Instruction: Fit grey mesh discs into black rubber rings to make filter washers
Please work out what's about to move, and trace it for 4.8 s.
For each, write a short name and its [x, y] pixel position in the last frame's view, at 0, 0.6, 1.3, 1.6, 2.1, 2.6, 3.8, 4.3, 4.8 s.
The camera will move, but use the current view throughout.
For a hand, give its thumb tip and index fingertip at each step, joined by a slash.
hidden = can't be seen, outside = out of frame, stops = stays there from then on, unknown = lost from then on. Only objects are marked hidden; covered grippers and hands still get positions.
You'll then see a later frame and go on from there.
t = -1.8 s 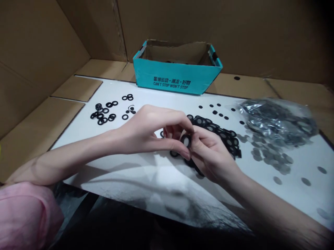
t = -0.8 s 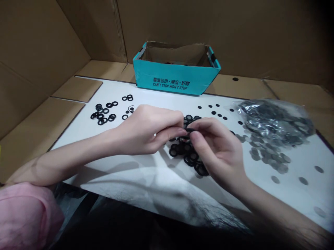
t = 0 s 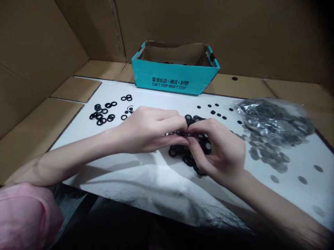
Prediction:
black rubber ring with mesh insert: [187, 133] [191, 130] [187, 132] [184, 133] [187, 130] [184, 134] [186, 140] [192, 130] [192, 130]
left hand: [187, 139]/[178, 136] [188, 138]/[179, 140] [183, 133]/[180, 135] [180, 132]/[171, 137] [185, 136]/[176, 139] [178, 134]/[174, 138] [153, 111]/[151, 107] [113, 117]/[112, 109] unknown
right hand: [189, 136]/[185, 139] [193, 132]/[193, 133] [190, 136]/[185, 139] [189, 135]/[183, 141] [189, 135]/[189, 136] [189, 135]/[185, 138] [184, 142]/[177, 135] [220, 138]/[212, 125] [265, 152]/[256, 143]

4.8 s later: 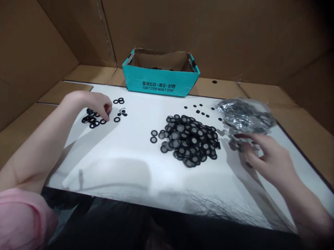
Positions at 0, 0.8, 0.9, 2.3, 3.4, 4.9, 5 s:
black rubber ring: [108, 116] [113, 110] [113, 109] [157, 134] [171, 135] [169, 134] [168, 135]
grey mesh disc: hidden hidden hidden [194, 130] [173, 135] [171, 135] [170, 136]
right hand: [241, 143]/[234, 136] [225, 140]/[226, 137] [224, 140]/[226, 137] [198, 132]/[198, 133] [169, 137]/[178, 148] [174, 135]/[177, 147] [173, 135]/[176, 147]

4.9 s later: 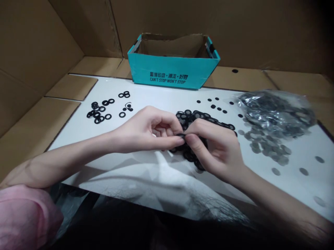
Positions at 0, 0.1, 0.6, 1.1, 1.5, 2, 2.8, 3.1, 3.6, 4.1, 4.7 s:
left hand: [186, 144]/[179, 142] [185, 147]/[176, 145] [188, 135]/[182, 135] [182, 147]/[176, 144] [186, 142]/[179, 142] [182, 136]/[176, 135] [183, 137]/[178, 136] [182, 140]/[176, 139] [185, 148]/[188, 138] [182, 144]/[181, 142] [181, 139]/[181, 130]
right hand: [186, 135]/[189, 149] [186, 136]/[188, 149] [189, 131]/[191, 145] [184, 135]/[187, 149] [187, 133]/[191, 149] [185, 135]/[188, 148] [187, 134]/[186, 145] [185, 135]/[185, 146] [188, 131]/[184, 148] [187, 133]/[182, 145] [182, 137]/[178, 134]

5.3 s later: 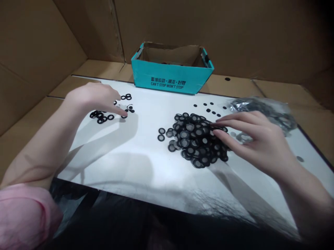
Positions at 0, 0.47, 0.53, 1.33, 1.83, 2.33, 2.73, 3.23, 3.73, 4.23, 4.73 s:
black rubber ring: [111, 117] [111, 117] [111, 117] [127, 117] [141, 117] [173, 141] [176, 141] [179, 141] [174, 146] [179, 138] [172, 142]
grey mesh disc: hidden hidden hidden hidden [223, 130] [177, 139] [177, 138] [180, 140] [174, 145] [179, 138] [173, 142]
left hand: [130, 113]/[115, 106] [120, 115]/[113, 112] [118, 115]/[112, 110] unknown
right hand: [216, 132]/[214, 128] [259, 144]/[257, 141] [256, 143]/[256, 141] [253, 136]/[251, 138] [225, 132]/[226, 130] [181, 141]/[185, 136] [179, 138]/[179, 144] [180, 140]/[185, 151] [179, 142]/[181, 152] [181, 140]/[184, 149] [177, 142]/[180, 152]

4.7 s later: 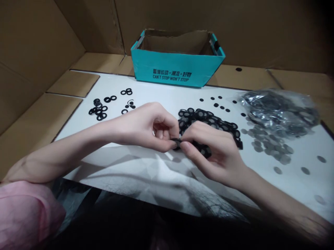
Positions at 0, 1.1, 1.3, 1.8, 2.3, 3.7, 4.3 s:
black rubber ring: [176, 141] [177, 137] [184, 128] [177, 135] [179, 134] [182, 137] [186, 141]
grey mesh disc: [177, 142] [178, 139] [185, 129] [178, 137] [179, 135] [182, 137] [186, 141]
left hand: [174, 146]/[172, 147] [178, 146]/[172, 145] [186, 136]/[180, 135] [176, 142]/[171, 142] [180, 142]/[174, 142] [186, 138]/[179, 136] [192, 149]/[185, 134]
right hand: [181, 141]/[185, 152] [183, 138]/[183, 150] [188, 131]/[187, 144] [182, 137]/[182, 149] [184, 137]/[184, 148] [183, 137]/[178, 139] [187, 143]/[170, 138]

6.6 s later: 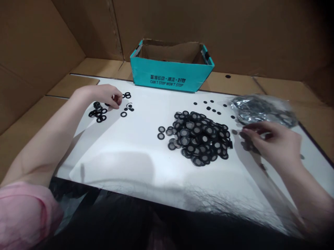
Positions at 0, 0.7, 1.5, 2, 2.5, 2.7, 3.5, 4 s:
black rubber ring: [124, 114] [148, 116] [175, 134] [178, 134] [175, 135] [174, 135] [172, 136] [177, 132]
grey mesh disc: hidden [196, 131] [176, 131] [179, 132] [176, 133] [174, 135] [172, 136] [177, 133]
left hand: [118, 108]/[116, 106] [147, 120]/[146, 118] [176, 137]/[173, 134] [181, 135]/[172, 138] [179, 142]/[170, 142] [176, 143]/[167, 143] [174, 144]/[167, 142] [179, 138]/[172, 140]
right hand: [245, 131]/[245, 129] [198, 130]/[199, 131] [176, 131]/[178, 134] [177, 131]/[184, 145] [178, 133]/[182, 145] [177, 134]/[179, 146] [178, 135]/[178, 146] [182, 132]/[184, 144]

